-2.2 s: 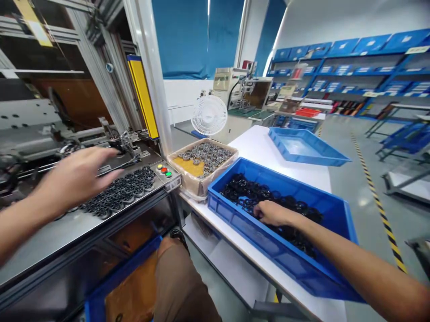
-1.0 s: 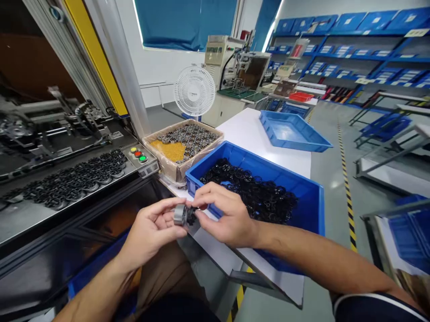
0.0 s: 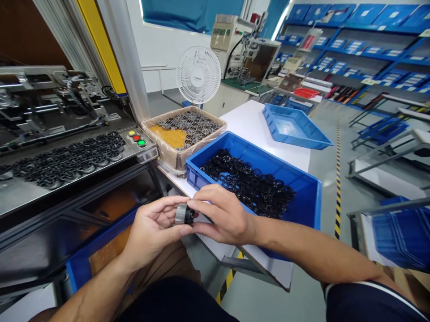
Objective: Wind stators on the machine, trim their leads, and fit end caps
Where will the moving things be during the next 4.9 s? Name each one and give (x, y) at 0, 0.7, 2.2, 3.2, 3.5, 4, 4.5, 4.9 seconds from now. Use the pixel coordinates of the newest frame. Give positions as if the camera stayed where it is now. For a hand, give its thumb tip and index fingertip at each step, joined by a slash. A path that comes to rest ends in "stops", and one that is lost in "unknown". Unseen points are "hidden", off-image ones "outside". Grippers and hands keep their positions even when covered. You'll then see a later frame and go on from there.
steel stator core: (181, 214) (178, 221) (181, 217) (178, 218) (178, 217) (179, 220) (179, 217) (24, 194)
black plastic end cap: (189, 215) (182, 226) (176, 218) (172, 219) (172, 218) hidden hidden hidden
black plastic end cap: hidden hidden (189, 218) (186, 218) (186, 217) (186, 221) (185, 220) (24, 190)
left hand: (193, 228)/(189, 200) (184, 231)/(180, 206) (197, 237)/(194, 203) (196, 235)/(193, 202) (196, 235)/(193, 202) (197, 240)/(195, 203) (191, 225)/(193, 196) (47, 195)/(42, 190)
right hand: (192, 231)/(187, 206) (185, 244)/(183, 216) (195, 211)/(189, 208) (191, 227)/(186, 209) (193, 227)/(185, 209) (192, 232)/(185, 210) (190, 229)/(187, 208) (195, 204)/(188, 191)

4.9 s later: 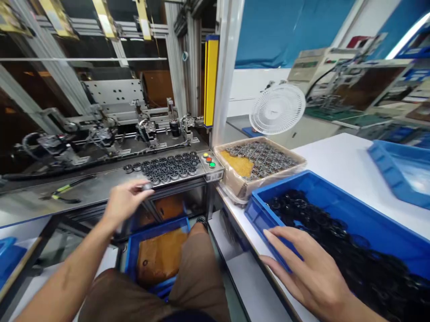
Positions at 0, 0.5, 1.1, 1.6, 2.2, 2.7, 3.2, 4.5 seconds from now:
steel stator core: (146, 186) (122, 173) (131, 172) hidden hidden hidden hidden hidden
black plastic end cap: (146, 183) (122, 171) (130, 170) hidden hidden hidden hidden hidden
steel stator core: hidden hidden hidden (240, 156) (272, 249) (266, 253) (263, 256) (237, 233)
black plastic end cap: hidden hidden hidden hidden (293, 264) (279, 261) (274, 265) (229, 232)
left hand: (154, 191)/(151, 185) (126, 173)/(124, 175) (237, 158)/(235, 152) (247, 158)/(244, 154) (282, 277)/(284, 239) (279, 278)/(276, 240) (272, 281)/(274, 242) (243, 246)/(247, 220)
right hand: (267, 252)/(264, 235) (286, 218)/(285, 217) (280, 238)/(281, 234) (290, 230)/(290, 228) (302, 265)/(298, 253) (285, 277)/(288, 256) (277, 284)/(282, 260) (269, 231)/(273, 233)

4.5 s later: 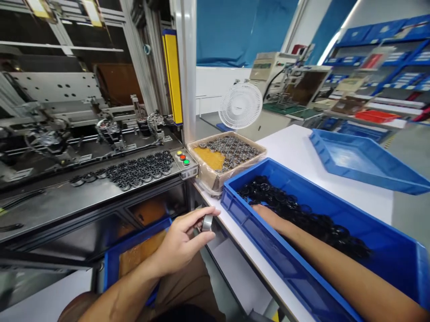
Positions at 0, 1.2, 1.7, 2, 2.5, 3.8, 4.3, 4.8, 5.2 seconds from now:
steel stator core: (208, 223) (233, 237) (225, 242) (225, 243) (226, 245) (99, 183) hidden hidden hidden
black plastic end cap: (200, 224) hidden (217, 246) (218, 246) (219, 249) hidden hidden hidden hidden
black plastic end cap: hidden (243, 238) (234, 243) (235, 244) (235, 247) (99, 180) hidden hidden hidden
left hand: (213, 233)/(216, 209) (248, 249)/(244, 223) (236, 257)/(235, 226) (237, 259)/(236, 227) (238, 261)/(237, 230) (105, 184)/(103, 182) (194, 151)/(192, 146) (207, 153)/(205, 148) (217, 149)/(214, 147)
right hand: (241, 215)/(245, 215) (251, 239)/(240, 232) (239, 253)/(235, 232) (240, 258)/(236, 233) (241, 261)/(234, 235) (249, 199)/(247, 192) (246, 223)/(247, 220) (255, 222)/(257, 217) (257, 222)/(259, 218)

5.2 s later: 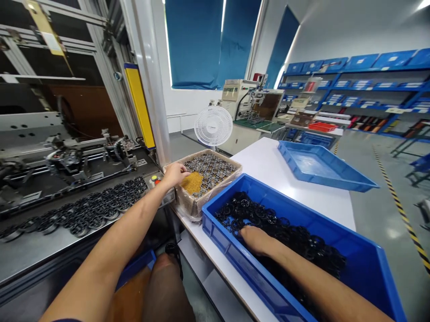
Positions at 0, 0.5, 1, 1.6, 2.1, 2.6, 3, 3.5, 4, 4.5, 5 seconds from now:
steel stator core: (184, 172) (169, 260) (197, 282) (197, 289) (198, 287) (197, 295) (203, 294) (182, 265) (172, 278) (187, 283) (195, 305)
black plastic end cap: hidden (242, 220) (208, 287) (206, 290) (206, 290) (206, 301) (209, 304) (182, 274) (165, 280) (179, 284) (188, 306)
black plastic end cap: hidden hidden hidden hidden hidden hidden hidden hidden hidden (212, 303) (204, 309)
left hand: (191, 171)/(189, 168) (178, 280)/(177, 242) (209, 311)/(205, 262) (212, 316)/(206, 268) (213, 317)/(206, 267) outside/(208, 274) (205, 312)/(211, 268) (180, 271)/(187, 250) (183, 297)/(185, 258) (200, 313)/(199, 261) outside/(205, 282)
right hand: (240, 245)/(241, 239) (241, 222)/(238, 222) (208, 299)/(211, 301) (209, 307)/(206, 277) (210, 301)/(206, 277) outside/(207, 285) (207, 320)/(205, 252) (225, 241)/(226, 236) (225, 244)/(227, 245) outside/(206, 298) (211, 316)/(202, 298)

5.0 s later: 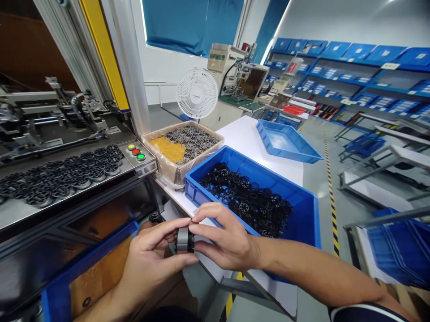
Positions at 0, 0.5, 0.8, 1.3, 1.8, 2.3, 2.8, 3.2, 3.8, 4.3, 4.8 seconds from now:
steel stator core: (183, 240) (182, 242) (184, 245) (133, 213) outside hidden hidden hidden hidden hidden hidden
black plastic end cap: (191, 241) (191, 243) (192, 247) (140, 216) outside hidden hidden hidden hidden hidden hidden
steel stator core: hidden hidden hidden hidden hidden hidden hidden (176, 156) (179, 228) (191, 231) (185, 229)
black plastic end cap: hidden hidden hidden hidden hidden hidden hidden hidden (202, 224) (199, 233) (192, 233)
left hand: (196, 258)/(191, 221) (197, 264)/(194, 223) (197, 263)/(197, 223) (129, 222)/(136, 202) outside (108, 154)/(109, 146) unknown
right hand: (197, 245)/(190, 231) (198, 257)/(192, 235) (196, 258)/(192, 234) (200, 220)/(196, 197) (209, 186)/(206, 176) (210, 201)/(213, 203) (222, 202)/(218, 198) (220, 184)/(216, 183) (207, 219)/(202, 216) (205, 231)/(197, 225) (197, 231)/(194, 206)

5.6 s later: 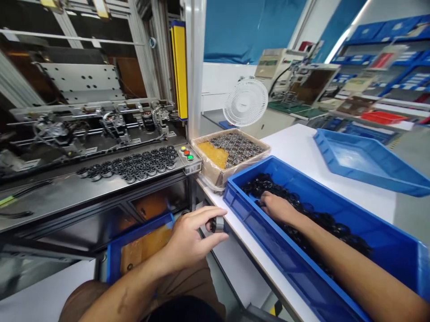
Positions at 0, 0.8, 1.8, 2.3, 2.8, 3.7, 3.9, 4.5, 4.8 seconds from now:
steel stator core: (219, 224) (237, 231) (231, 237) (235, 240) (122, 182) hidden hidden hidden hidden
black plastic end cap: (212, 224) (230, 232) hidden hidden hidden hidden hidden hidden hidden
black plastic end cap: (261, 202) (246, 234) (239, 242) (242, 249) (120, 180) hidden hidden hidden hidden
steel stator core: hidden hidden hidden hidden hidden hidden hidden (221, 167) (229, 174)
left hand: (226, 237)/(227, 213) (249, 253)/(249, 218) (243, 258)/(243, 225) (236, 256)/(243, 223) (132, 184)/(126, 179) (211, 166)/(210, 159) (227, 159)/(225, 154) (231, 164)/(230, 160) (234, 177)/(229, 172)
right hand: (260, 205)/(261, 207) (249, 243)/(253, 237) (245, 252)/(240, 236) (244, 248)/(239, 210) (242, 233)/(238, 209) (254, 218)/(253, 223) (251, 223)/(254, 224) (255, 210)/(258, 211) (257, 194)/(254, 189)

